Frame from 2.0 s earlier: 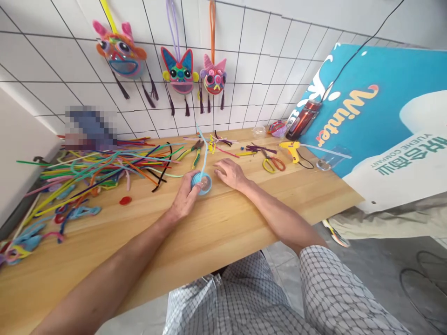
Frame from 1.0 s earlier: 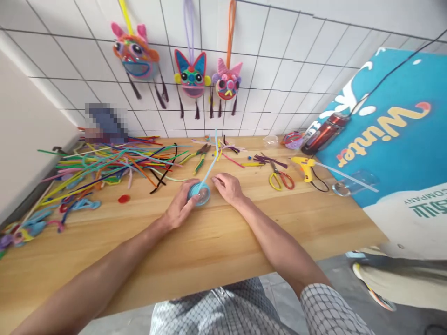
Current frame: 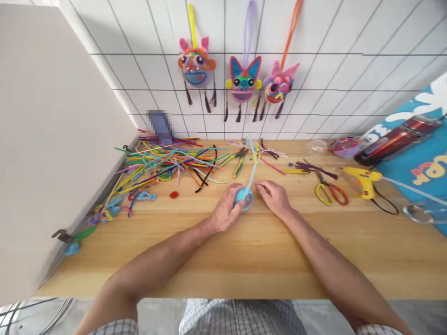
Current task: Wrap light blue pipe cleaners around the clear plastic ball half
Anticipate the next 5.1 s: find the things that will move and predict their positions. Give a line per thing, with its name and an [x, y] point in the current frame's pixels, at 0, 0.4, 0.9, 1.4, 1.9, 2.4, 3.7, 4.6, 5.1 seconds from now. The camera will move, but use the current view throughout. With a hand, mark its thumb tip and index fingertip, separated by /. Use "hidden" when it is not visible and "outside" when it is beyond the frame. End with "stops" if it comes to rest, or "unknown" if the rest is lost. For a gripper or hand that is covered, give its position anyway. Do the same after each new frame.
clear plastic ball half wrapped with light blue pipe cleaner: [244, 198] [245, 198] [243, 196] [243, 194] [237, 192] stops
left hand: [243, 202]/[245, 188] [245, 205]/[248, 190] [245, 200]/[247, 185] [246, 193]/[247, 180] [238, 195]/[241, 182] [236, 193]/[237, 180] stops
right hand: [257, 185]/[254, 188] [259, 184]/[258, 186] [256, 183]/[255, 184] [260, 175]/[255, 169] [245, 185]/[240, 181] [247, 184]/[244, 182] [250, 185]/[240, 184] stops

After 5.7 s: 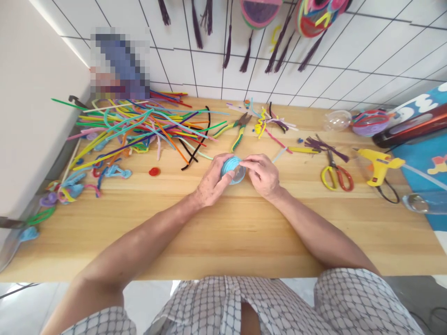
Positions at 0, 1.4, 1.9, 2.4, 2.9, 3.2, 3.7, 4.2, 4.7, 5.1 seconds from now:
right hand: [251, 166]/[236, 164] [248, 167]/[237, 164] [248, 168]/[237, 164] [246, 169]/[238, 164] [239, 176]/[237, 163] stops

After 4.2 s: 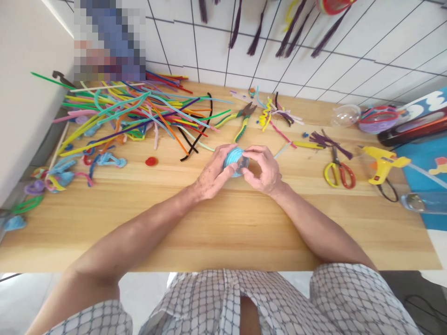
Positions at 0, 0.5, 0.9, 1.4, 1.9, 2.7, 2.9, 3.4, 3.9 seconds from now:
right hand: [241, 169]/[241, 155] [241, 170]/[240, 155] [241, 170]/[239, 155] [241, 169]/[239, 155] [237, 174]/[237, 154] [230, 177]/[234, 145] [230, 177]/[236, 144] [231, 174]/[233, 147] [231, 174]/[231, 147]

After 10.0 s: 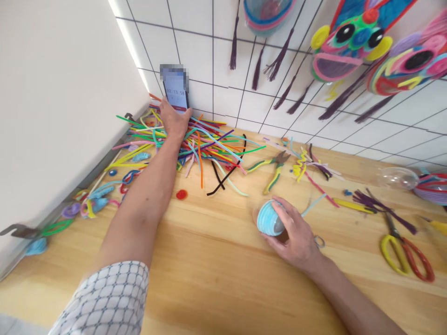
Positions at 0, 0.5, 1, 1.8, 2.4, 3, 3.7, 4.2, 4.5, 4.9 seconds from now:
clear plastic ball half wrapped with light blue pipe cleaner: [270, 219] [268, 217] [266, 214] [269, 214] [269, 214] [268, 210] [267, 208] [259, 205] stops
left hand: [189, 112]/[168, 94] [184, 99]/[159, 89] unknown
right hand: [264, 229]/[271, 201] [259, 229]/[269, 201] [256, 225]/[265, 199] [256, 222]/[264, 196] [259, 222]/[276, 200] [267, 224]/[282, 201] [265, 223]/[277, 198] [258, 216]/[264, 190] stops

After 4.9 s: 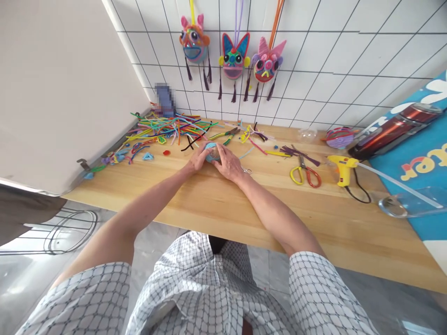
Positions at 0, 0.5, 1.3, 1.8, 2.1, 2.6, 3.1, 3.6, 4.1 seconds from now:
left hand: [211, 148]/[214, 145] [213, 150]/[217, 145] [213, 153]/[215, 144] [212, 152]/[214, 144] [213, 154]/[214, 145] [211, 149]/[214, 145] [215, 159]/[217, 144] stops

